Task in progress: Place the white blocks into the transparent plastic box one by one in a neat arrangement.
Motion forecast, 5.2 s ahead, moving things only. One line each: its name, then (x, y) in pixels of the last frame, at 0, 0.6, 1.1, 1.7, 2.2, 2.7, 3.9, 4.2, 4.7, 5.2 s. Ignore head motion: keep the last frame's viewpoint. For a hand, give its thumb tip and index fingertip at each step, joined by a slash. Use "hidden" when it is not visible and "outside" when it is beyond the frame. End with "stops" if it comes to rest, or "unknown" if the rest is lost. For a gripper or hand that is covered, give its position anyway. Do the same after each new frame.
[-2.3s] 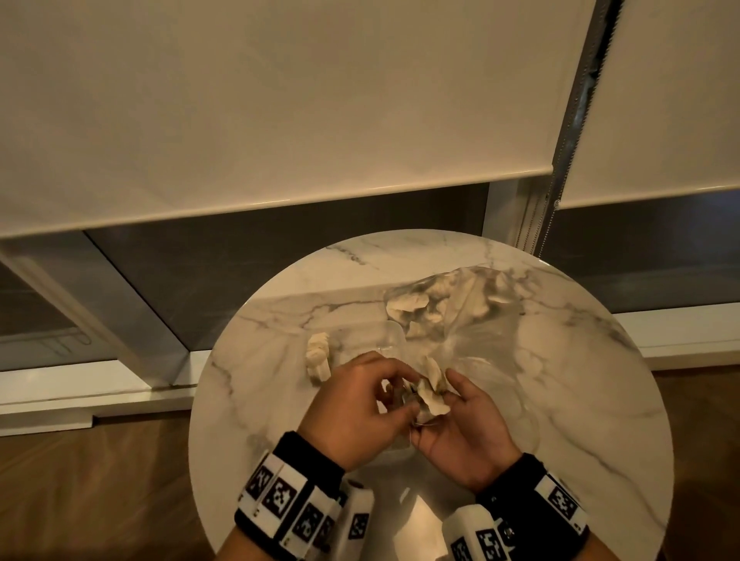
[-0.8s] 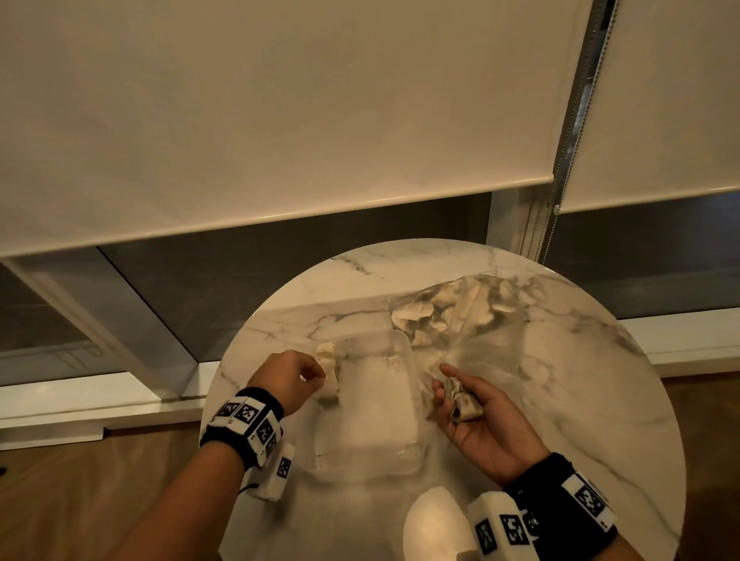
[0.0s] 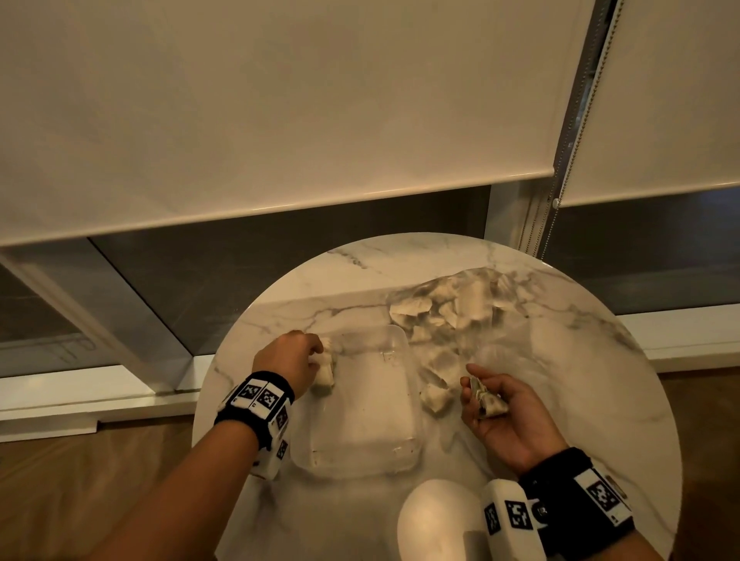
first handful of white blocks: (489, 400) hidden hidden hidden hidden (414, 430) (428, 409) stops
small white block: (435, 397) hidden hidden (442, 405) (383, 397) (360, 386) (328, 388) stops
left hand: (316, 357)/(321, 347) (318, 410)/(294, 387) (307, 427)/(298, 392) (309, 420)/(300, 387) (396, 401)/(393, 379) (367, 383)/(369, 378) (327, 382)/(324, 382) (323, 384)/(319, 383) (316, 374)/(312, 365) (389, 385)/(387, 385)
right hand: (477, 384)/(464, 368) (430, 375)/(429, 364) (429, 404)/(431, 399) (438, 394)/(440, 397) (394, 387)/(396, 389) (390, 380)/(373, 400) (426, 377)/(405, 381) (426, 379)/(404, 381) (425, 380)/(403, 381) (434, 373)/(400, 380)

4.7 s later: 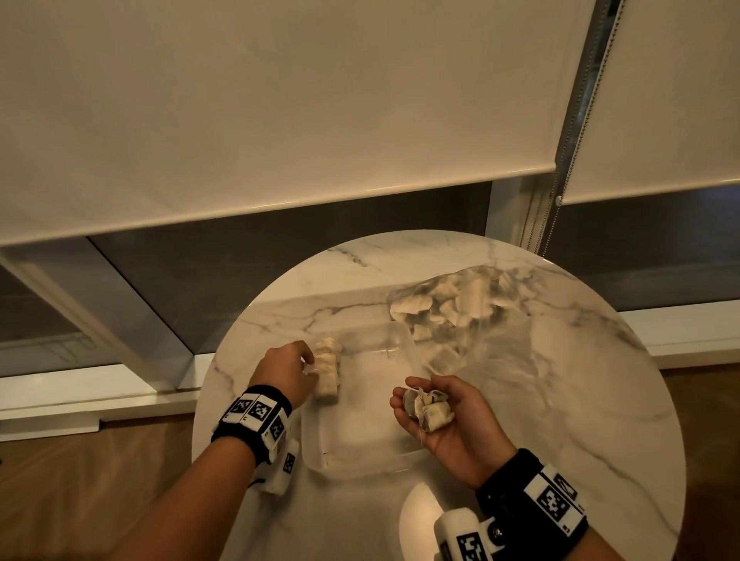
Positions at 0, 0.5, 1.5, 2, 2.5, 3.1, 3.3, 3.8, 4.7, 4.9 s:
first handful of white blocks: (429, 408) (426, 407) (431, 407) (422, 426) (428, 424) (427, 421) (428, 420) (429, 421) (424, 411) (422, 408)
small white block: hidden hidden (401, 392) (384, 404) (396, 407) (321, 392) (325, 397) (327, 402) hidden hidden
left hand: (316, 373)/(312, 364) (390, 385)/(388, 385) (395, 394)/(393, 391) (396, 405)/(389, 391) (398, 409)/(405, 392) (319, 379)/(317, 381) (324, 388)/(325, 389) (322, 379)/(324, 382) (341, 379)/(341, 372) (393, 398)/(390, 392)
right hand: (427, 380)/(404, 381) (435, 373)/(401, 379) (428, 378)/(407, 375) (396, 404)/(395, 393) (406, 398)/(403, 393) (409, 397)/(407, 393) (411, 397)/(407, 394) (413, 395)/(409, 394) (437, 379)/(406, 387) (441, 374)/(405, 383)

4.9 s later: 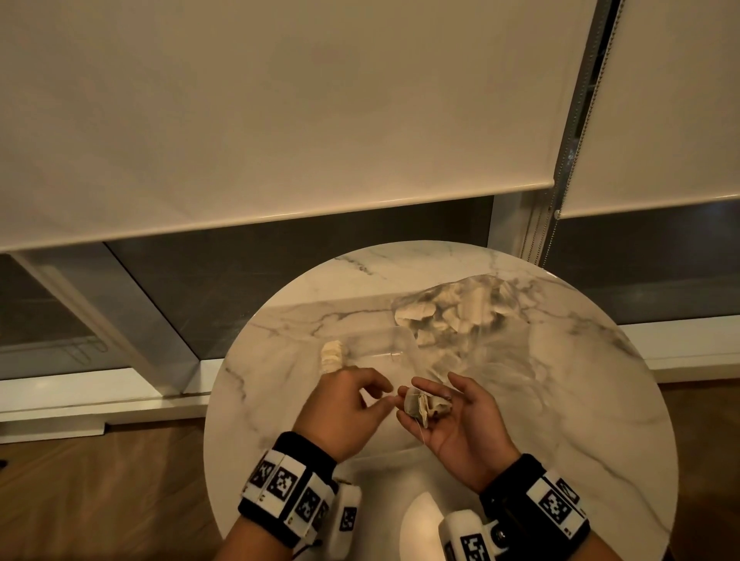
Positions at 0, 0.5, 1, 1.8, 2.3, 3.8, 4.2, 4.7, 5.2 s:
first handful of white blocks: (425, 406) (430, 408) (432, 411) (428, 415) (427, 415) (421, 411) (411, 413) (392, 394) (334, 400)
small white block: hidden hidden (416, 407) (364, 390) (342, 414) hidden hidden hidden (335, 419)
left hand: (398, 395)/(396, 389) (429, 414)/(431, 387) (424, 404)/(413, 406) (357, 381)/(359, 378) (339, 402)/(338, 401) (419, 419)/(422, 394) (410, 418)/(413, 408) (387, 403)/(387, 400) (331, 388)/(329, 390)
right hand: (444, 374)/(410, 383) (442, 379)/(401, 386) (438, 381)/(405, 383) (415, 396)/(409, 389) (416, 396)/(411, 389) (421, 400)/(394, 388) (414, 410)/(394, 389) (391, 405)/(386, 403) (407, 408)/(405, 400)

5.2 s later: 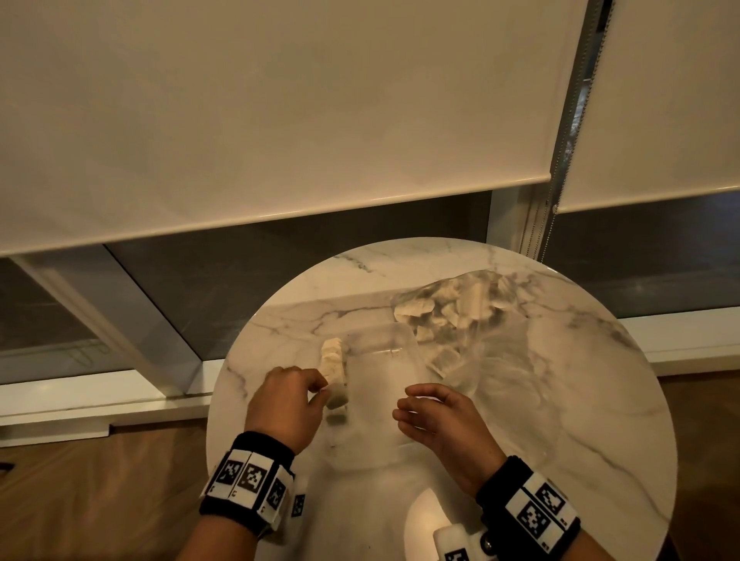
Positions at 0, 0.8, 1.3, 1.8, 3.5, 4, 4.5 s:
first handful of white blocks: (335, 397) (335, 419) hidden hidden hidden hidden hidden
left hand: (332, 385)/(330, 386) (321, 398)/(319, 389) (365, 407)/(343, 430) (377, 404)/(363, 408) unknown
right hand: (407, 403)/(405, 395) (409, 408)/(406, 395) (409, 407)/(406, 396) (427, 403)/(418, 397) unknown

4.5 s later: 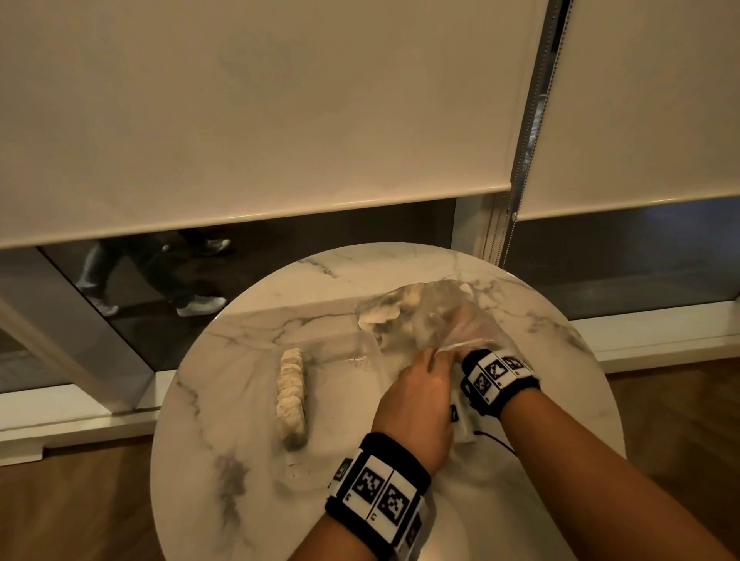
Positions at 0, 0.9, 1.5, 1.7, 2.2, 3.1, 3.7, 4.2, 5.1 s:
second handful of white blocks: hidden (455, 375) (394, 362) (385, 400) (374, 436) (357, 439) (341, 433) (249, 445) (224, 475)
small white block: hidden hidden hidden hidden hidden hidden (356, 411) (321, 386) (295, 433)
small white block: hidden hidden hidden hidden hidden hidden hidden (266, 419) (233, 448)
left hand: (436, 404)/(455, 345) (402, 340)/(433, 375) (372, 352)/(427, 361) (364, 357)/(418, 370) (379, 391)/(401, 398) (362, 404)/(380, 410) (339, 398)/(361, 402) (248, 408)/(254, 410) (217, 450)/(232, 436)
right hand: (445, 330)/(449, 312) (447, 381)/(436, 381) (393, 363)/(384, 363) (374, 393)/(368, 392) (374, 434)/(356, 409) (386, 432)/(360, 412) (367, 410)/(359, 408) (324, 381)/(324, 379) (292, 417)/(288, 416)

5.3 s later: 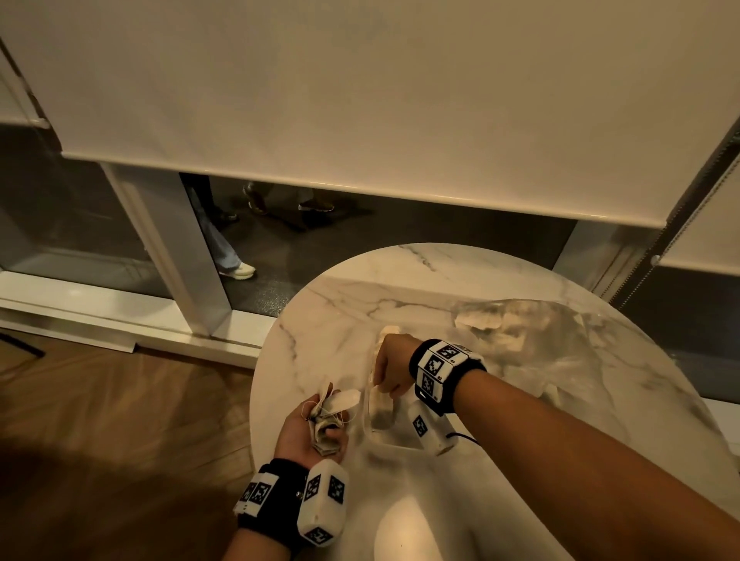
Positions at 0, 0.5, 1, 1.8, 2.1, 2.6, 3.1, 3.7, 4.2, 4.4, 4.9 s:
second handful of white blocks: (330, 421) (321, 414) (343, 404) (353, 419) (320, 425) (319, 432) (318, 431) (319, 433) (354, 405) (378, 407) (388, 410)
small white block: (342, 400) (337, 392) (365, 381) (410, 380) (395, 398) (382, 418) (382, 420) (382, 424) hidden hidden hidden
left hand: (323, 397)/(338, 392) (330, 378)/(333, 378) (345, 366)/(360, 358) (367, 384)/(370, 372) (324, 408)/(329, 385) (320, 411)/(328, 392) (319, 410)/(328, 392) (325, 414)/(332, 395) (358, 365)/(377, 359) (379, 364)/(406, 368) (392, 365)/(417, 367)
right hand: (385, 392)/(379, 387) (372, 382)/(365, 367) (385, 384)/(379, 364) (416, 363)/(414, 364) (398, 380)/(399, 379) (386, 406)/(383, 400) (389, 400)/(391, 386) (394, 390)/(401, 385) (390, 406)/(389, 385) (403, 404)/(401, 381) (418, 404)/(401, 388)

